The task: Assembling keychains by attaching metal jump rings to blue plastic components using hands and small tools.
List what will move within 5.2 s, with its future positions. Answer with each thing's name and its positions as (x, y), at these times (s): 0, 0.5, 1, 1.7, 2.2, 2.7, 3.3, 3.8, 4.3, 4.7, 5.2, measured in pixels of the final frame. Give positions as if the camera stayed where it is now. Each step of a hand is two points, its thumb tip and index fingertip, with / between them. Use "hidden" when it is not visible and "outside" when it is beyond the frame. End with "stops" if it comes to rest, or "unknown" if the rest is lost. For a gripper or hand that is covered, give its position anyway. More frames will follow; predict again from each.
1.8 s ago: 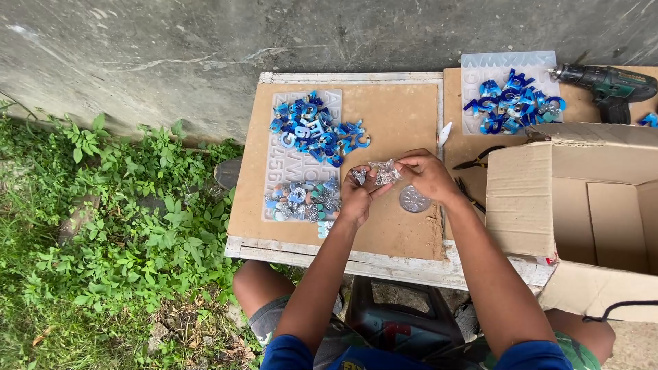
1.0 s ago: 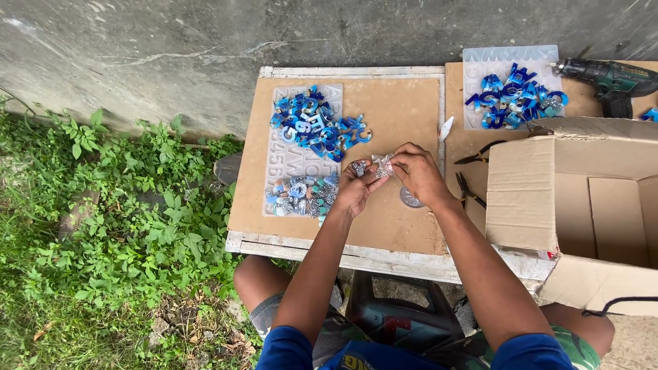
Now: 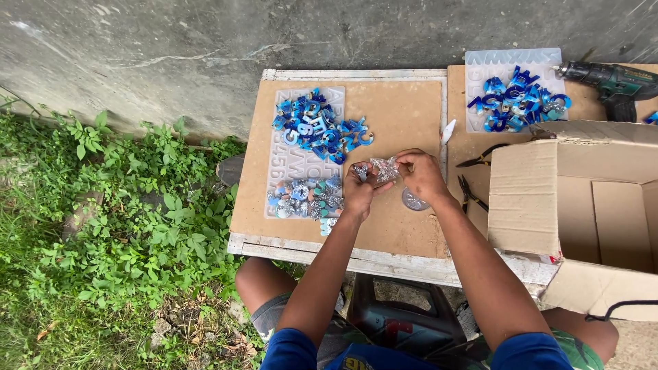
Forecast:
silver glitter resin letter: (361, 172) (363, 171) (365, 171) (366, 172) (365, 172) (365, 173) (363, 171) (366, 172) (386, 194) stops
left hand: (376, 169)/(370, 165) (381, 171)/(373, 163) (382, 168)/(373, 161) (383, 170)/(375, 164) (381, 171)/(373, 164) (382, 173)/(375, 166) (376, 167)/(373, 164) (370, 171)/(374, 161) (400, 186)/(403, 183) (397, 180)/(400, 181) (396, 180)/(400, 185)
right hand: (398, 165)/(394, 164) (399, 170)/(391, 165) (398, 164)/(396, 161) (402, 158)/(400, 157) (407, 155)/(401, 149) (404, 158)/(401, 155) (400, 163)/(398, 161) (404, 158)/(405, 159) (406, 186)/(405, 183) (403, 177)/(398, 183) (405, 178)/(401, 186)

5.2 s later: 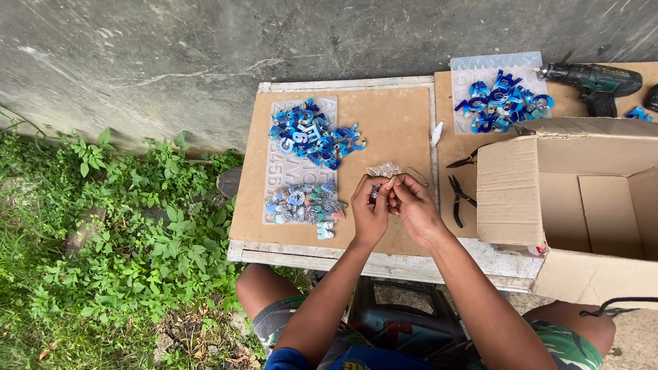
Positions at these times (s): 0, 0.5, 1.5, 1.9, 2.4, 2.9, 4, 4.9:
silver glitter resin letter: (374, 192) (380, 184) (406, 211) (433, 224) (427, 219) (426, 222) (378, 202) (389, 209)
left hand: (384, 180)/(389, 184) (387, 185)/(382, 164) (402, 200)/(417, 193) (433, 231)/(434, 222) (426, 224)/(427, 217) (425, 226)/(425, 221) (382, 204)/(384, 200) (390, 208)/(394, 208)
right hand: (394, 178)/(390, 186) (407, 177)/(405, 181) (419, 203)/(422, 203) (407, 218)/(421, 202) (408, 216)/(422, 201) (410, 215)/(421, 201) (421, 200)/(424, 201) (412, 204)/(416, 204)

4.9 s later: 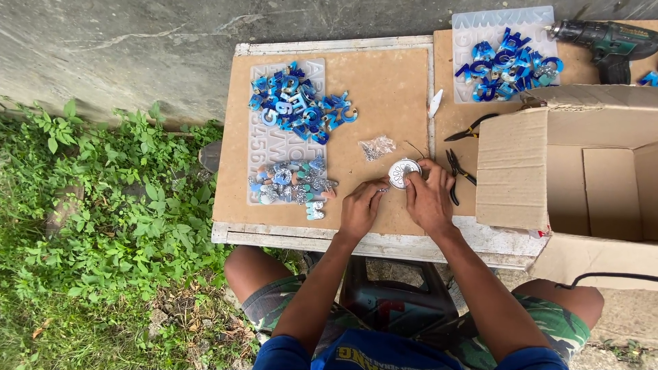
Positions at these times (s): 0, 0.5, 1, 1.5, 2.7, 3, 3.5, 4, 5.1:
silver glitter resin letter: (381, 189) (390, 195) hidden hidden (397, 213) (400, 223) (402, 225) (402, 225) hidden
left hand: (383, 188)/(387, 188) (390, 194)/(392, 192) (387, 193)/(391, 192) (387, 194)/(390, 191) (387, 201)/(409, 200) (387, 207)/(410, 215) (388, 211)/(410, 217) (389, 212)/(410, 216) (401, 194)/(411, 188)
right hand: (407, 182)/(411, 182) (409, 177)/(412, 180) (409, 181)/(412, 181) (407, 183)/(411, 184) (424, 198)/(415, 205) (421, 218)/(416, 227) (419, 219)/(411, 228) (418, 218)/(410, 227) (414, 182)/(408, 186)

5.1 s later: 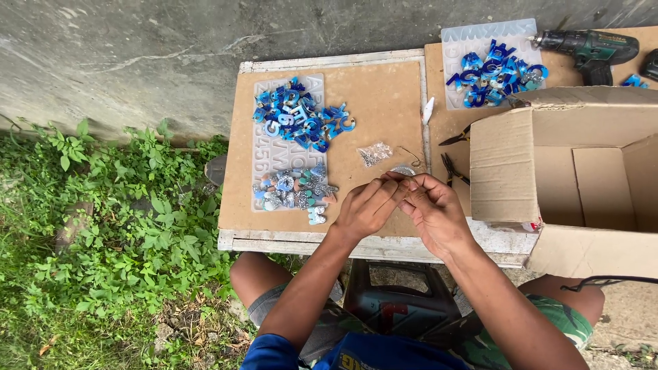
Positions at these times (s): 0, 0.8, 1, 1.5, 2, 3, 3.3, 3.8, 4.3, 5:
silver glitter resin letter: hidden (396, 185) (398, 185) (395, 185) (396, 182) (394, 180) (379, 181) stops
black-handled needle-nose pliers: (451, 172) (451, 172) (451, 172) (451, 172) (451, 172) (451, 172) (451, 172) (453, 169) (454, 174) (411, 195)
left hand: (395, 191)/(405, 186) (383, 177)/(391, 162) (388, 178)/(389, 163) (391, 178)/(385, 160) (390, 186)/(392, 178) (388, 184)/(391, 181) (372, 171)/(378, 171) (390, 187)/(388, 176) (379, 172)/(388, 177) (379, 170)/(386, 176)
right hand: (408, 181)/(403, 185) (416, 183)/(409, 176) (414, 181)/(412, 180) (408, 177)/(402, 182) (405, 178)/(398, 181) (407, 172)/(396, 183) (420, 192)/(423, 183) (447, 188)/(459, 187) (448, 180)/(461, 199) (412, 201)/(399, 205)

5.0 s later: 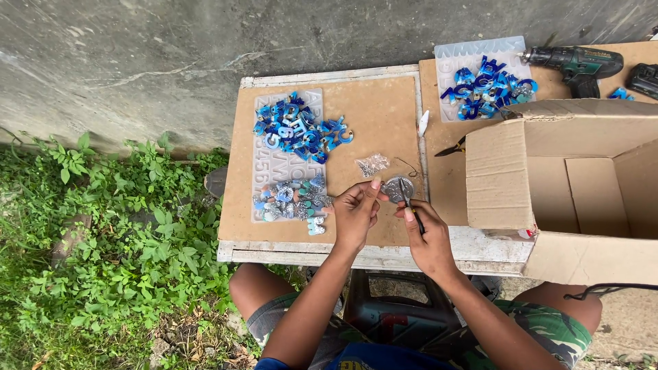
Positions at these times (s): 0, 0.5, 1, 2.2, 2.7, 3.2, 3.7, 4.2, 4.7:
silver glitter resin letter: (379, 190) (380, 191) (381, 191) (382, 190) (382, 185) (389, 183) (386, 179) (390, 182) (398, 184)
left hand: (377, 180)/(384, 185) (375, 181)/(382, 191) (376, 182)/(383, 190) (390, 191)/(392, 182) (387, 190)/(384, 161) (384, 179)/(388, 173) (370, 167)/(385, 171) (396, 187)/(391, 163) (391, 175)/(391, 174)
right hand: (409, 210)/(396, 215) (402, 212)/(395, 228) (401, 209)/(397, 221) (404, 207)/(400, 225) (405, 206)/(401, 226) (405, 202)/(402, 218) stops

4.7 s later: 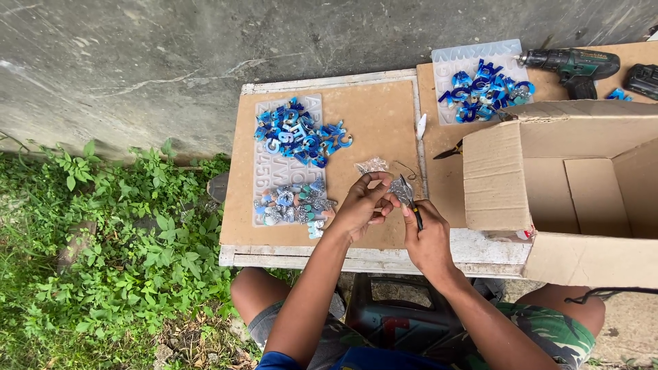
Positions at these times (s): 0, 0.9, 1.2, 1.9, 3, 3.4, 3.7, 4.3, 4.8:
left hand: (389, 178)/(389, 177) (392, 177)/(393, 196) (397, 190)/(394, 179) (392, 181)/(392, 173) (390, 167)/(396, 202) (394, 184)/(395, 175) (389, 171)/(394, 194) (382, 164)/(393, 206) (395, 183)/(397, 176)

